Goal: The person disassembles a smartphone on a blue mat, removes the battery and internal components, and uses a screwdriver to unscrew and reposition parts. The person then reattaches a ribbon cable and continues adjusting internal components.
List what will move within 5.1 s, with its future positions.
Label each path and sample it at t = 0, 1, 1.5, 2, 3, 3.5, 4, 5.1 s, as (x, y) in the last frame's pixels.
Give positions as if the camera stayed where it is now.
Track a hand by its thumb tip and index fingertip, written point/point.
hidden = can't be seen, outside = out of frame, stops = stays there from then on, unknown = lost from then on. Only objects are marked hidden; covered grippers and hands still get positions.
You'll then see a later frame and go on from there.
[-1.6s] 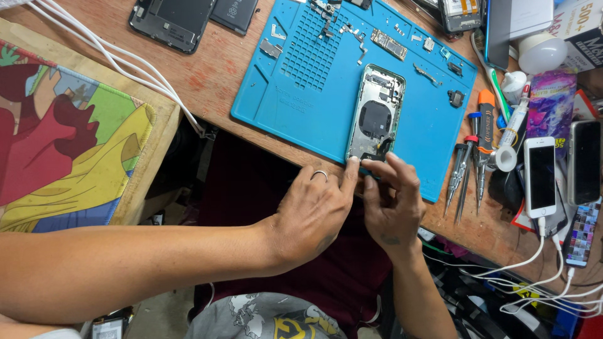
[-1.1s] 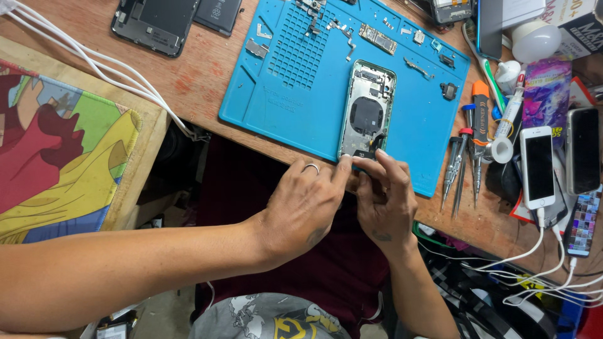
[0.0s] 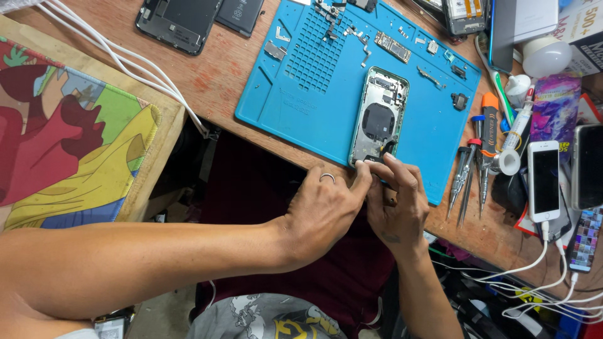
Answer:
silver screwdriver with red cap: (469, 175) (469, 175) (479, 169) (480, 165) (498, 178) (501, 138) (495, 137) (481, 160)
left hand: (345, 199)/(358, 160) (344, 193)/(361, 165) (338, 196)/(361, 165) (335, 200)/(362, 166) (337, 195)/(361, 162) (333, 196)/(358, 166) (334, 195)/(358, 165) (341, 202)/(363, 162)
right hand: (371, 173)/(389, 156) (482, 178)/(490, 169) (472, 175)/(487, 167) (474, 173)/(487, 167) (491, 185)/(500, 186) (490, 134)/(533, 125) (483, 128)/(515, 129) (468, 155)/(510, 157)

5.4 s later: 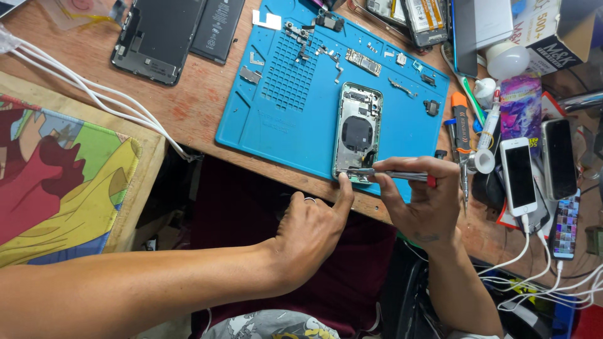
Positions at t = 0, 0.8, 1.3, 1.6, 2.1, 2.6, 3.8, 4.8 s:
silver screwdriver with red cap: (394, 174) (384, 176) (378, 176) (371, 175) (365, 173) (371, 172) (429, 184) (410, 175)
left hand: (326, 217)/(341, 173) (323, 221)/(340, 176) (323, 223)/(342, 176) (322, 224)/(341, 175) (323, 223)/(340, 175) (323, 219)/(340, 175) (346, 178)/(339, 175) (346, 181)/(340, 174)
right hand: (382, 180)/(411, 160) (375, 181)/(399, 162) (367, 183)/(389, 163) (356, 182)/(374, 157) (353, 176)/(366, 152) (352, 176)/(373, 165) (426, 186)/(453, 179) (410, 182)/(423, 179)

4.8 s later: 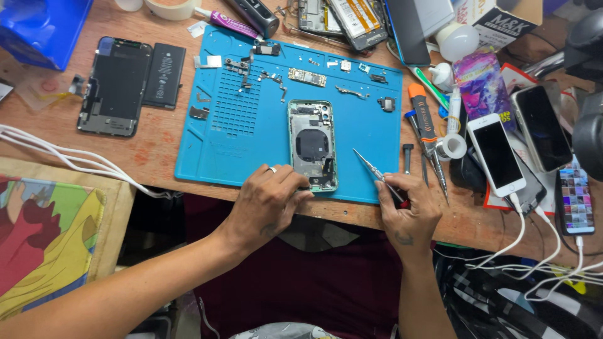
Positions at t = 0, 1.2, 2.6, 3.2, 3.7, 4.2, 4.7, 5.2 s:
silver screwdriver with red cap: (380, 176) (395, 175) (395, 175) hidden hidden hidden hidden hidden
small black phone speaker module: (386, 104) (386, 104) (386, 113) (323, 185) (319, 190) (325, 191) stops
left hand: (309, 195)/(302, 190) (308, 202)/(300, 195) (304, 208)/(297, 195) (304, 209)/(295, 198) stops
right hand: (379, 183)/(389, 178) (410, 142)/(414, 130) (389, 115)/(396, 105) (331, 187)/(328, 177) (325, 193)/(324, 182) (330, 195)/(332, 185) stops

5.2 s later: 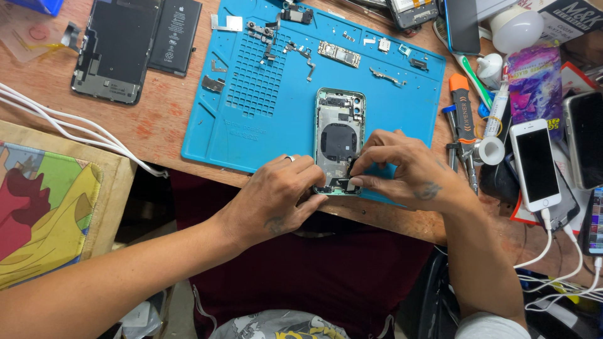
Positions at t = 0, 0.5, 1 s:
left hand: (324, 200)/(316, 189) (325, 202)/(317, 188) (328, 201)/(327, 183)

